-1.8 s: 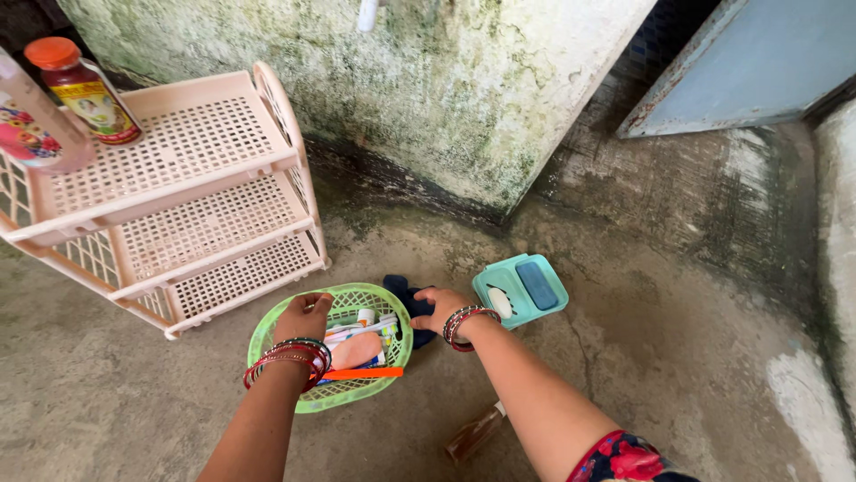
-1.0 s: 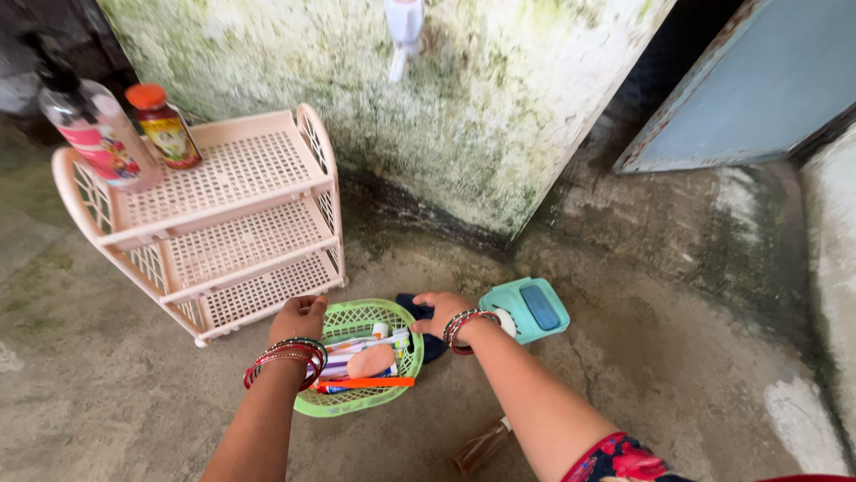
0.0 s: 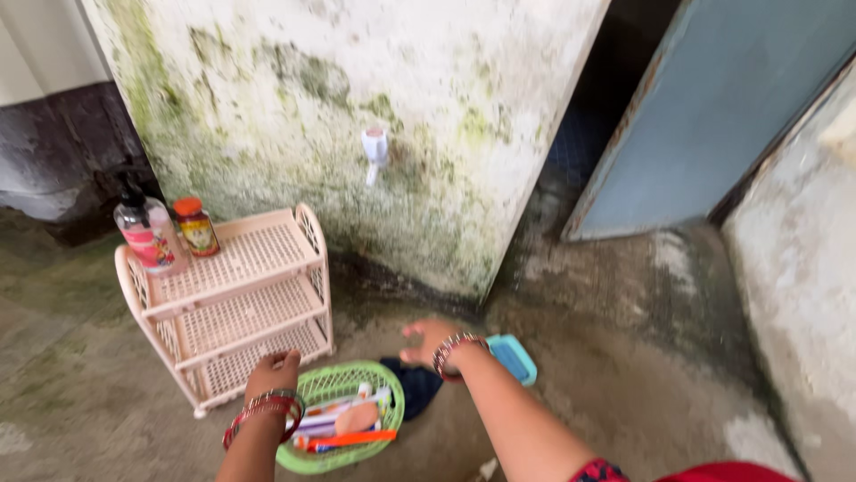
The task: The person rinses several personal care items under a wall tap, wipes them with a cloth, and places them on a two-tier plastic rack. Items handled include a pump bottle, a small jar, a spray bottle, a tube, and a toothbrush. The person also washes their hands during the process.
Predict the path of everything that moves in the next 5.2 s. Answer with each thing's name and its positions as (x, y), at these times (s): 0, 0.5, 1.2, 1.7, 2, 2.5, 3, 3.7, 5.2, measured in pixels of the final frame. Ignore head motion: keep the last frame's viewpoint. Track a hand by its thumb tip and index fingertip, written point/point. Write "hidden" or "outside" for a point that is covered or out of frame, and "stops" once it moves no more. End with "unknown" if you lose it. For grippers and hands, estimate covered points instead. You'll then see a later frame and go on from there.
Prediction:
clear spray bottle with amber liquid: (481, 475) (481, 475) (481, 475) (481, 475) (481, 475) (459, 479) (424, 386) (330, 255) (336, 336)
left hand: (295, 352)/(286, 355) (234, 246)/(219, 248) (308, 321)/(291, 310) (367, 373)/(352, 354) (377, 395)/(363, 375) (374, 397)/(361, 376) (383, 386)/(369, 365) (364, 279)/(322, 269) (350, 339)/(328, 333)
right hand: (405, 358)/(408, 333) (372, 276)/(371, 249) (412, 279)/(410, 244) (450, 351)/(434, 316) (487, 421)/(450, 396) (465, 446)/(464, 446) (441, 386)/(429, 369) (401, 286)/(392, 202) (426, 398)/(400, 361)

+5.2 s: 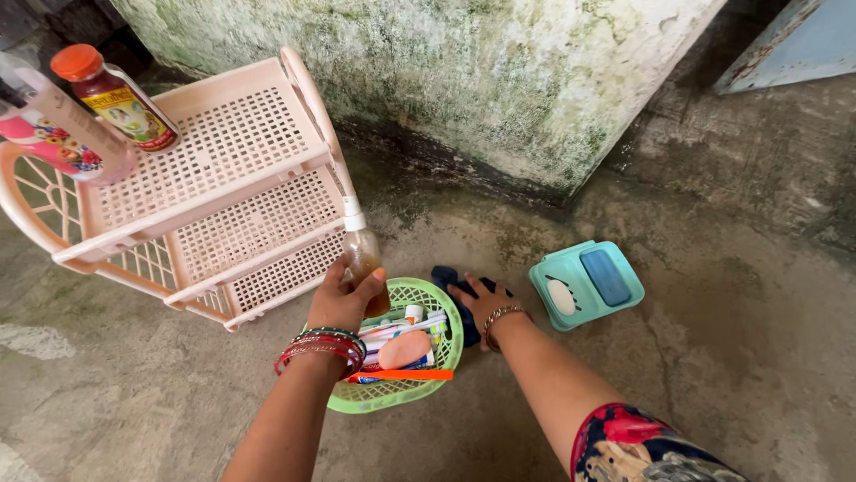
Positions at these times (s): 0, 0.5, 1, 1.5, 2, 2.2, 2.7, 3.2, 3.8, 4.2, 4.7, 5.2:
clear spray bottle with amber liquid: (364, 260) (360, 251) (311, 227) (329, 226) (321, 244) (387, 313) (383, 315) (335, 311) (401, 309) (410, 325) (422, 346) (385, 299)
dark blue cloth: (464, 303) (483, 266) (340, 289) (364, 319) (307, 406) (424, 356) (399, 351) (411, 335) (318, 429) (462, 347) (443, 325) (468, 297)
left hand: (379, 273)/(352, 256) (357, 256)/(357, 239) (207, 233)/(336, 229) (190, 223)/(348, 237) (226, 256)/(363, 278) (253, 348)/(374, 303) (257, 333)/(385, 321) (308, 364)/(316, 300) (398, 384)/(378, 337) (420, 404)/(409, 392) (416, 418)/(385, 417) (406, 353)/(375, 315)
right hand: (489, 345)/(455, 289) (476, 276)/(486, 249) (285, 348)/(334, 302) (295, 446)/(369, 281) outside/(274, 379) (426, 320)/(387, 293) (382, 357)/(391, 280) (448, 347)/(409, 331) unknown

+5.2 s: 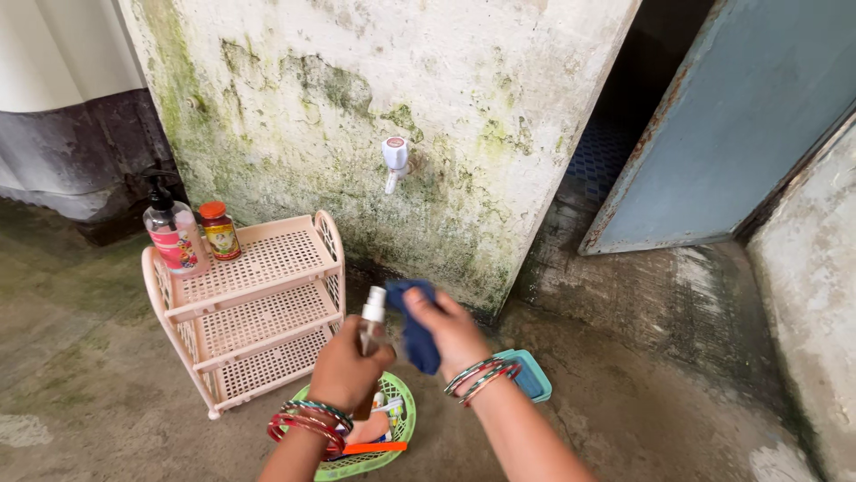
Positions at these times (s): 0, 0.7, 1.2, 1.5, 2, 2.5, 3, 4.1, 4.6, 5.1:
clear spray bottle with amber liquid: (369, 345) (392, 364) (387, 368) (379, 371) (370, 351) (395, 361) (381, 356) (344, 326) (346, 330) (331, 320)
dark blue cloth: (417, 321) (405, 335) (402, 339) (426, 337) (433, 311) (427, 337) (444, 331) (455, 319) (369, 350) (352, 343)
left hand: (387, 349)/(370, 336) (404, 386)/(385, 361) (401, 385)/(390, 372) (402, 368)/(384, 353) (373, 325)/(378, 315) (417, 358)/(399, 335) (399, 359)/(399, 339) (325, 297)/(343, 298) (334, 300)/(355, 311) (310, 287)/(345, 307)
right hand: (416, 289)/(407, 294) (384, 325)/(398, 325) (376, 340)/(388, 330) (410, 335)/(409, 317) (456, 269)/(419, 281) (413, 319)/(405, 309) (430, 311)/(421, 303) (447, 271)/(444, 272) (374, 328)/(380, 326) (349, 354)/(361, 311)

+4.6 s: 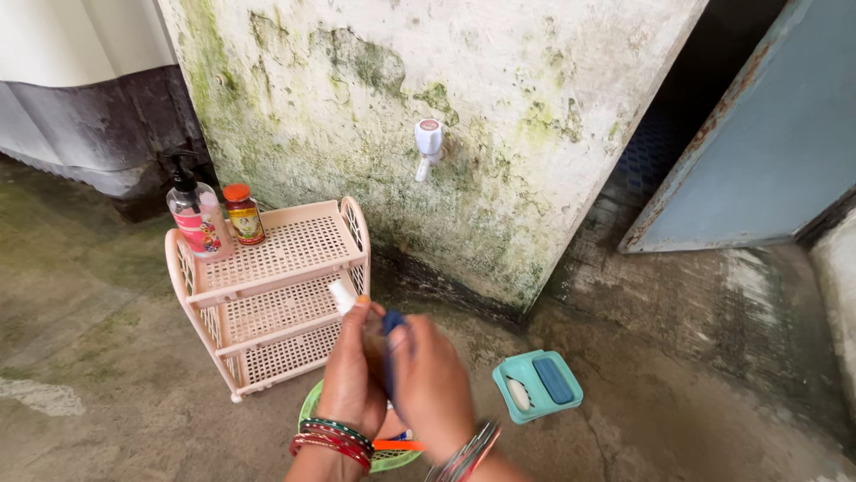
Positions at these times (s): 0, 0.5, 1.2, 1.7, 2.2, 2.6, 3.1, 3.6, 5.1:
clear spray bottle with amber liquid: (370, 335) (355, 323) (343, 325) (342, 310) (358, 319) (345, 310) (364, 297) (408, 251) (412, 230)
dark blue cloth: (392, 348) (374, 342) (391, 348) (438, 382) (457, 402) stops
pink plastic rack: (270, 295) (270, 295) (270, 295) (270, 295) (270, 295) (267, 289) (238, 301) stops
left hand: (359, 301)/(381, 314) (334, 287)/(370, 308) (347, 301)/(370, 313) (341, 289)/(348, 286) (380, 331)/(362, 315) (363, 319)/(349, 300) (384, 303)/(370, 295) (425, 263)/(405, 258) (427, 245)/(416, 237)
right hand: (401, 333)/(407, 330) (375, 367)/(389, 318) (383, 358)/(387, 325) (426, 377)/(429, 350) (416, 290)/(414, 280) (348, 232)/(359, 236) (362, 210)/(361, 214) (438, 147)/(421, 145) (428, 207)/(458, 169)

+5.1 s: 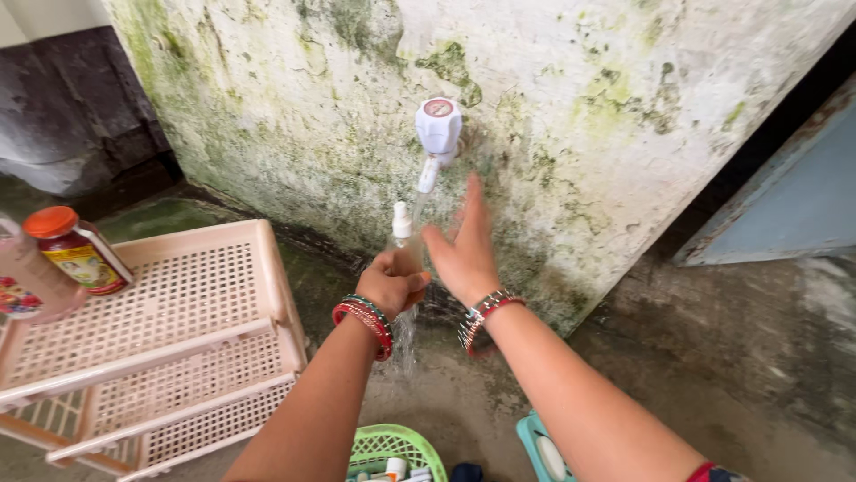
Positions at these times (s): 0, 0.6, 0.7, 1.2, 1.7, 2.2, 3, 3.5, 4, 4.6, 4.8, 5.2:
clear spray bottle with amber liquid: (405, 250) (405, 254) (400, 251) (404, 249) (381, 257) (327, 292) (307, 468) (221, 371) (81, 314) (122, 262) (90, 258) (74, 262)
pink plastic rack: (154, 348) (154, 348) (154, 348) (154, 348) (154, 348) (154, 348) (173, 343) (237, 343) (260, 359) (283, 352) stops
left hand: (425, 275)/(410, 260) (428, 281)/(419, 273) (422, 280)/(408, 272) (428, 276)/(414, 263) (411, 285)/(389, 265) (382, 305)/(355, 267) (163, 364)/(174, 323) (240, 335)/(252, 332) (252, 386)/(215, 329) (245, 388)/(206, 321) stops
right hand: (424, 227)/(474, 167) (386, 221)/(403, 227) (419, 201)/(452, 193) (418, 120)/(431, 113) (411, 104)/(434, 102) (395, 285)/(429, 200) (390, 346)/(418, 290) (360, 328)/(381, 267) (281, 306)/(313, 244) (237, 275)/(260, 228) (220, 274)/(245, 224) (241, 288)/(261, 231)

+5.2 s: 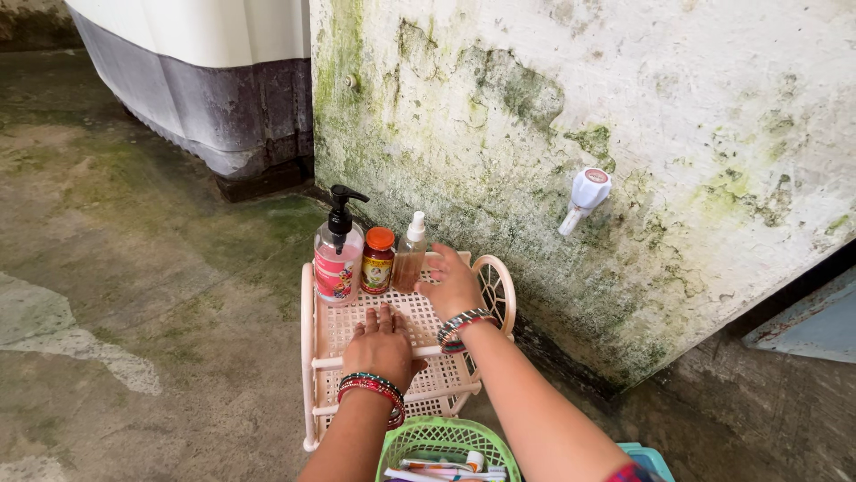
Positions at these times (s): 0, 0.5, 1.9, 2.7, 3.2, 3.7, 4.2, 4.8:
pink plastic rack: (401, 348) (386, 340) (360, 336) (320, 325) stops
small tube with white cap: (475, 462) (475, 462) (475, 462) (475, 462) (475, 462) (475, 462) (477, 388) (480, 305)
left hand: (421, 365)/(394, 310) (417, 366)/(422, 317) (415, 372)/(466, 333) (373, 356)/(426, 317) (404, 380)/(460, 329) (457, 444)/(465, 416) (462, 427)/(462, 402) (507, 301)/(488, 310)
right hand: (418, 289)/(436, 247) (496, 338)/(492, 325) (539, 429)/(530, 418) (522, 417)/(515, 411) (518, 425)/(511, 419) (502, 442)/(498, 436) (487, 447)/(477, 438) (587, 210)/(611, 181)

